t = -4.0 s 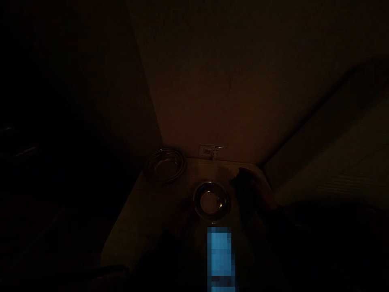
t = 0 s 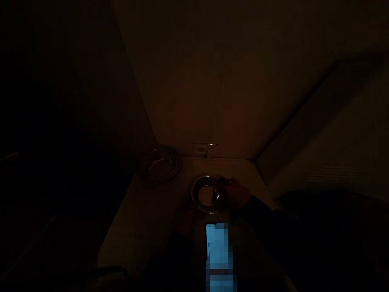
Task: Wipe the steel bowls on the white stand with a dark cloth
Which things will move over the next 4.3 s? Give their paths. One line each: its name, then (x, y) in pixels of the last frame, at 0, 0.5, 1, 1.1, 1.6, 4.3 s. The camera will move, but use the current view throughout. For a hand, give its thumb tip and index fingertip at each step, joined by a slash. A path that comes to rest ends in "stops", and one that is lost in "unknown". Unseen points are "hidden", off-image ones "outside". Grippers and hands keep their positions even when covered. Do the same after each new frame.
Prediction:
small steel bowl: (207, 195) (210, 185) (212, 177) (212, 177) (213, 178) (239, 170)
dark cloth: (223, 193) (215, 197) (190, 204) (187, 204) (194, 204) hidden
left hand: (198, 199)/(192, 193) (196, 186)/(203, 185) (179, 190)/(182, 188) (177, 192)/(179, 189) (184, 199)/(181, 190) (231, 169)/(227, 168)
right hand: (220, 194)/(215, 192) (215, 197)/(209, 182) (192, 210)/(185, 204) (190, 214)/(183, 209) (222, 189)/(217, 184) (255, 173)/(251, 172)

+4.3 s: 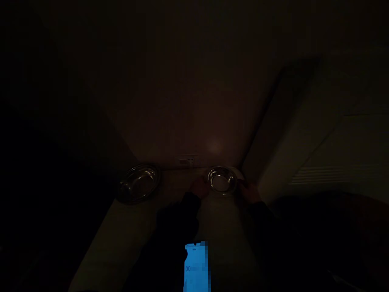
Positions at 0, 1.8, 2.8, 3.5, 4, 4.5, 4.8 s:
dark cloth: hidden (152, 231) (151, 230) (147, 240) (165, 221) (168, 238) (158, 247)
right hand: (238, 182)/(235, 180) (158, 230)/(161, 203) (157, 222)/(159, 197) (141, 243)/(131, 238) (158, 215)/(158, 212) (163, 233)/(159, 220) (153, 238)/(148, 226)

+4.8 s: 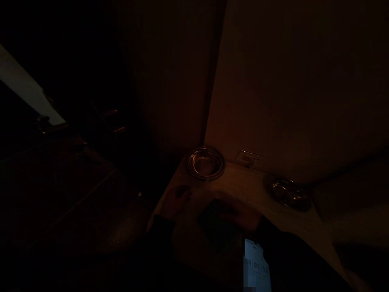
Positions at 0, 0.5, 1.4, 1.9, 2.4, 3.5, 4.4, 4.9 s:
wide steel bowl: (205, 163) (205, 163) (205, 163) (205, 162) (204, 159) (246, 183) (249, 200) (250, 202)
left hand: (190, 188)/(191, 188) (185, 180)/(184, 178) (190, 164)/(189, 166) (190, 168)/(191, 157) (189, 162)/(190, 163) (224, 175)/(225, 170) (215, 201)/(207, 196) (219, 217)/(213, 212)
right hand: (220, 215)/(212, 202) (224, 187)/(221, 183) (216, 159)/(218, 162) (215, 158)/(218, 160) (219, 153)/(220, 158) (269, 184)/(263, 181) (267, 207)/(266, 217) (289, 206)/(280, 204)

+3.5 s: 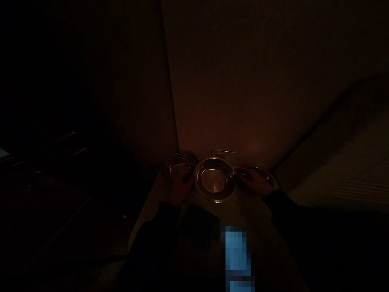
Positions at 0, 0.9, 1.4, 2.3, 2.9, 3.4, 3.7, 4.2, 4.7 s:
dark cloth: (200, 225) (200, 225) (202, 228) (234, 182) (214, 197) (214, 196) (214, 200) (213, 193) (213, 197)
wide steel bowl: (215, 179) (222, 194) (223, 195) (223, 195) (219, 194) stops
left hand: (195, 176)/(197, 171) (194, 202)/(188, 199) (198, 216)/(193, 213) (199, 194)/(199, 194) (203, 193)/(204, 189) stops
right hand: (234, 176)/(231, 174) (240, 196)/(241, 205) (252, 191)/(247, 191) (241, 188)/(237, 179) (213, 203)/(210, 204) (214, 195)/(211, 190) (214, 202)/(209, 200) (212, 191)/(212, 188) (213, 195)/(208, 193)

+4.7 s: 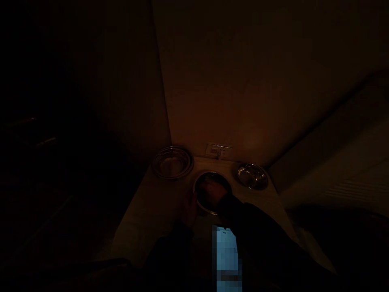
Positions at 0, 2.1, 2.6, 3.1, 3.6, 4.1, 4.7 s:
dark cloth: (205, 193) (199, 187) (200, 200) (205, 209) (219, 209) (221, 200) (224, 199)
right hand: (205, 192)/(200, 189) (199, 191)/(199, 192) (201, 206)/(197, 193) (207, 215)/(199, 200) (221, 221)/(211, 212) (226, 213)/(215, 209) (228, 206)/(220, 201)

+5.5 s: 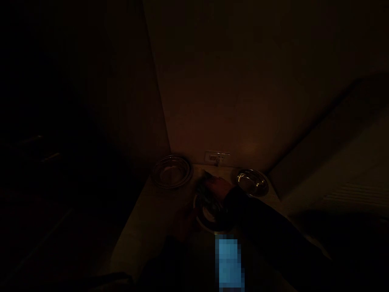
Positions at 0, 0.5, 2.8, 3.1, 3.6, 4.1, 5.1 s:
dark cloth: (207, 187) (215, 189) (209, 214) (205, 200) (208, 206) (215, 212) (215, 200)
right hand: (210, 189)/(201, 185) (221, 192)/(214, 187) (206, 226)/(199, 219) (205, 205)/(200, 197) (207, 218)/(201, 216) (212, 216)/(212, 210) (211, 201)/(210, 198)

